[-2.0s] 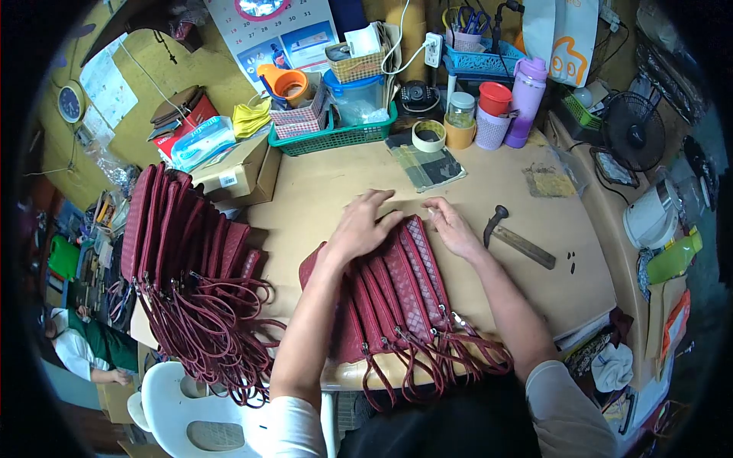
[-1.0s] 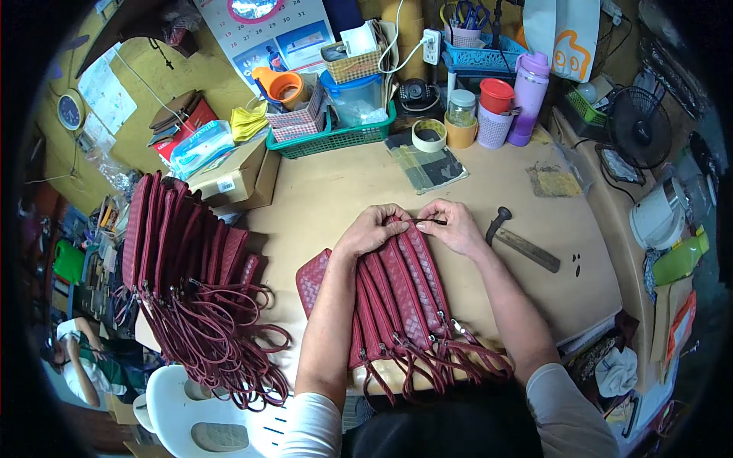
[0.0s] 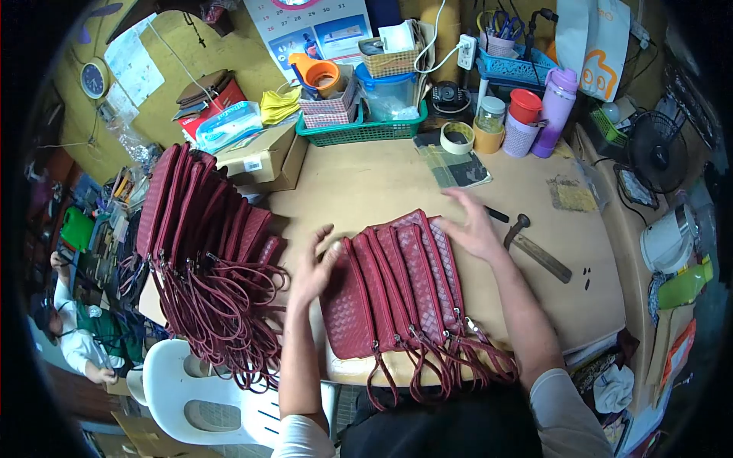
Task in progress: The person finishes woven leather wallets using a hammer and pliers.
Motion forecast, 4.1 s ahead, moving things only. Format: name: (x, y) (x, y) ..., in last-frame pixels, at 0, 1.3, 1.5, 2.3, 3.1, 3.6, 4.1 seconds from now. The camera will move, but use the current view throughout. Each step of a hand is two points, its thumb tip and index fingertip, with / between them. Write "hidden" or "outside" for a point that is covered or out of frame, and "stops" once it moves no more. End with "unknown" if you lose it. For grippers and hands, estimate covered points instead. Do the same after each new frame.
bunch of burgundy woven wallets: (389, 286) (388, 284) (387, 275) (438, 316) (450, 317) stops
left hand: (338, 244)/(330, 227) (377, 300)/(337, 271) (390, 299)/(345, 277) (340, 322)/(344, 276) (423, 316)/(361, 258) (414, 326)/(388, 250) (402, 314)/(405, 307)
right hand: (442, 222)/(450, 188) (411, 288)/(405, 276) (396, 302)/(418, 257) (467, 338)/(435, 285) (456, 344)/(445, 275) (457, 352)/(449, 285) (457, 350)/(453, 281)

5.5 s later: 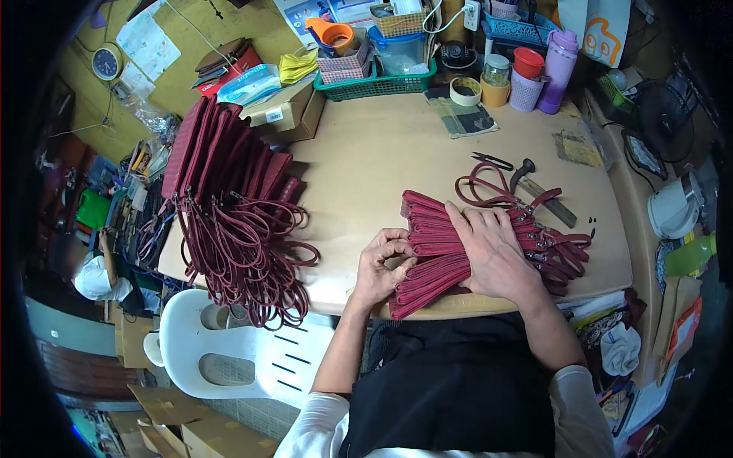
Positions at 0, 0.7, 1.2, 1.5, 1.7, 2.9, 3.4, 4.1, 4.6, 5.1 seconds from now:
left hand: (414, 263)/(412, 255) (424, 258)/(412, 223) (382, 278)/(375, 230) (406, 310)/(391, 292) (418, 315)/(407, 306) (419, 293)/(401, 264) (443, 319)/(396, 268) (431, 307)/(405, 277) (433, 301)/(407, 275) (435, 299)/(399, 263)
right hand: (461, 276)/(456, 205) (466, 280)/(463, 213) (463, 270)/(463, 207) (461, 268)/(463, 207) (464, 263)/(463, 205) (463, 269)/(461, 203) (462, 264)/(462, 202) (463, 263)/(463, 205) (468, 256)/(465, 210) (462, 263)/(462, 211)

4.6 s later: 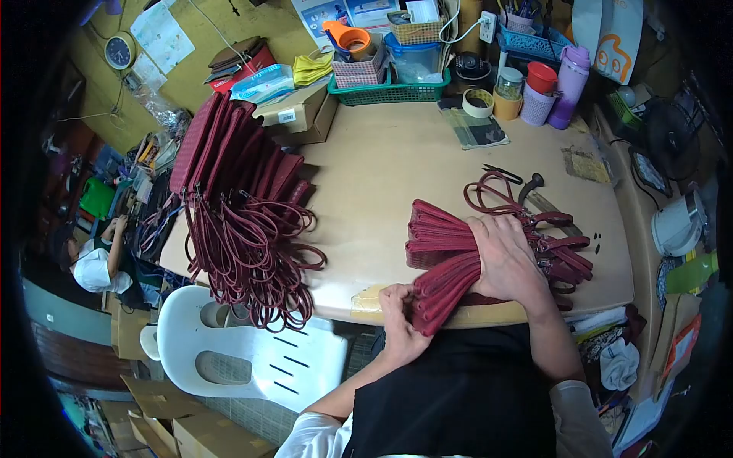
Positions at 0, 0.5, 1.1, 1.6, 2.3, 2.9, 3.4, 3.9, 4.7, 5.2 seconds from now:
bunch of burgundy woven wallets: (467, 258) (464, 257) (465, 260) (467, 263) (469, 271) (467, 289) (438, 243) (403, 268) (215, 407) (236, 342)
left hand: (439, 310)/(415, 284) (442, 309)/(408, 271) (408, 301)/(417, 260) (391, 266)/(406, 232) (445, 315)/(418, 230) (434, 304)/(431, 257) (368, 243)/(386, 237) (400, 298)/(405, 266) (250, 428)/(239, 397) (263, 360)/(260, 343)
right hand: (476, 268)/(476, 221) (470, 274)/(473, 223) (471, 274)/(472, 225) (468, 272)/(473, 227) (483, 266)/(474, 240) (504, 292)/(499, 257) (449, 267)/(437, 271) (427, 314)/(421, 266) (425, 263)/(422, 259) (415, 255)/(419, 257)

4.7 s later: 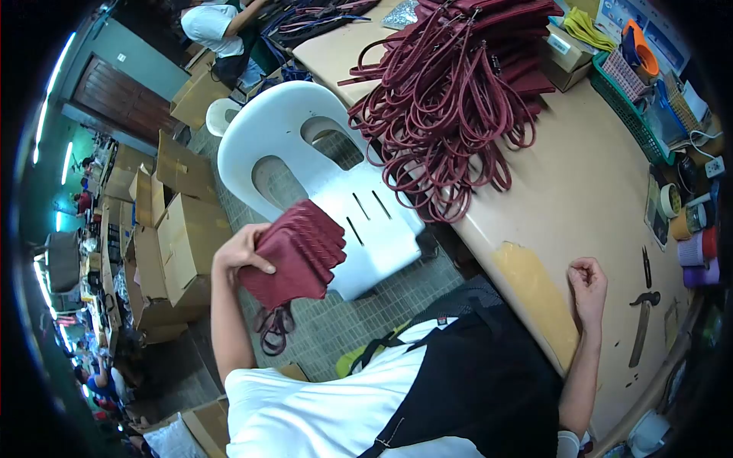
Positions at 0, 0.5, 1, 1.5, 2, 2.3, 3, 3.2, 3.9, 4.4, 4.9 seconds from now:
bunch of burgundy woven wallets: (293, 254) (343, 201) (341, 187) (334, 189) (342, 202) stops
bunch of burgundy woven wallets: (487, 16) (487, 16) (487, 16) (487, 16) (487, 16) (487, 16) (510, 23) (528, 38) (667, 269) (606, 304) (615, 292)
left hand: (274, 275)/(290, 234) (327, 208)/(336, 189) (360, 208)/(351, 179) (359, 198)/(367, 180) (336, 143)/(334, 136) outside (500, 12)/outside (533, 17)/(477, 14) (626, 294)/(607, 145) (567, 342)/(592, 231) (549, 322)/(577, 292)
right hand: (570, 272)/(572, 267) (568, 258)/(572, 264) (567, 258)/(572, 261) (566, 257)/(571, 260) (566, 258)/(572, 262) (565, 255)/(572, 256) (548, 21)/(510, 19) (558, 45)/(526, 37) (676, 306)/(695, 240) (596, 333)/(634, 280) (603, 319)/(647, 276)

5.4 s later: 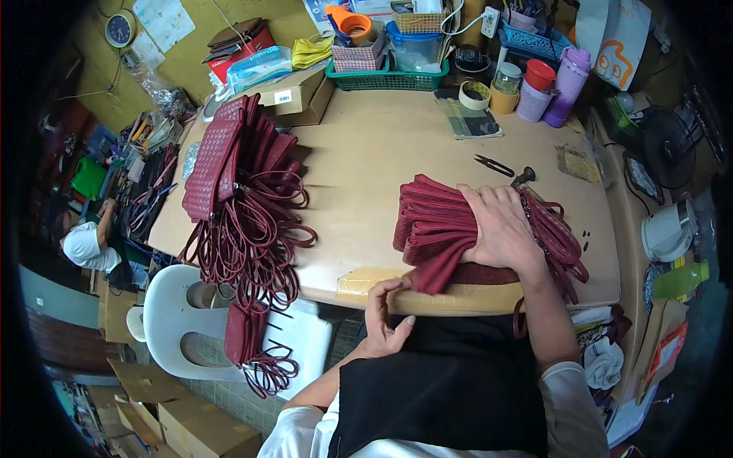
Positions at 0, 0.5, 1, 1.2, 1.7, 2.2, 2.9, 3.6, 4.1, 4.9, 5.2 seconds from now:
bunch of burgundy woven wallets: (460, 229) (458, 233) (458, 246) (458, 245) (459, 246) (456, 243) (458, 246) (459, 248) (463, 254) stops
single burgundy woven wallet: hidden hidden hidden hidden hidden hidden hidden hidden hidden (434, 220) (391, 165)
left hand: (418, 319)/(396, 275) (424, 311)/(415, 272) (415, 312)/(396, 254) (416, 321)/(413, 278) (396, 302)/(387, 263) (397, 288)/(388, 245) (425, 298)/(417, 257) (407, 283)/(374, 227) (413, 271)/(408, 250) (419, 222)/(419, 205) (339, 157)/(341, 159)
right hand: (467, 252)/(467, 186) (466, 254)/(467, 188) (476, 265)/(467, 206) (474, 262)/(467, 203) (473, 261)/(466, 205) (471, 263)/(466, 202) (473, 264)/(466, 204) (477, 263)/(465, 206) (474, 265)/(465, 212) (463, 270)/(457, 216) (464, 267)/(460, 216)

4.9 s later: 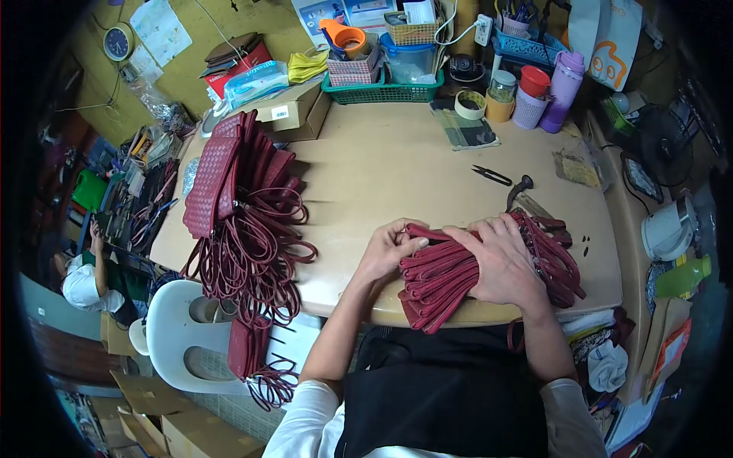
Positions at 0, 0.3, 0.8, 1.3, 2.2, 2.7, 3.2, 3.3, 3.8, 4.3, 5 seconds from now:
bunch of burgundy woven wallets: (460, 270) (461, 270) (458, 251) (455, 245) (457, 248) (457, 252) (456, 254) (455, 255) (456, 257) (460, 267) (461, 278)
single burgundy woven wallet: (433, 234) (388, 179) (355, 171) stops
left hand: (418, 236)/(418, 218) (337, 172)/(339, 175) (392, 288)/(384, 277) (422, 318)/(425, 301) (412, 308)/(410, 283) (435, 315)/(427, 277) (419, 311)/(412, 270) (426, 310)/(417, 266) (422, 306)/(422, 276) (400, 294)/(380, 276) (417, 302)/(385, 269)
right hand: (463, 282)/(455, 229) (464, 280)/(458, 229) (458, 271)/(460, 214) (465, 262)/(458, 203) (459, 266)/(459, 207) (464, 264)/(459, 209) (463, 271)/(459, 213) (461, 271)/(459, 212) (465, 270)/(460, 214) (472, 275)/(460, 223) (472, 288)/(461, 236)

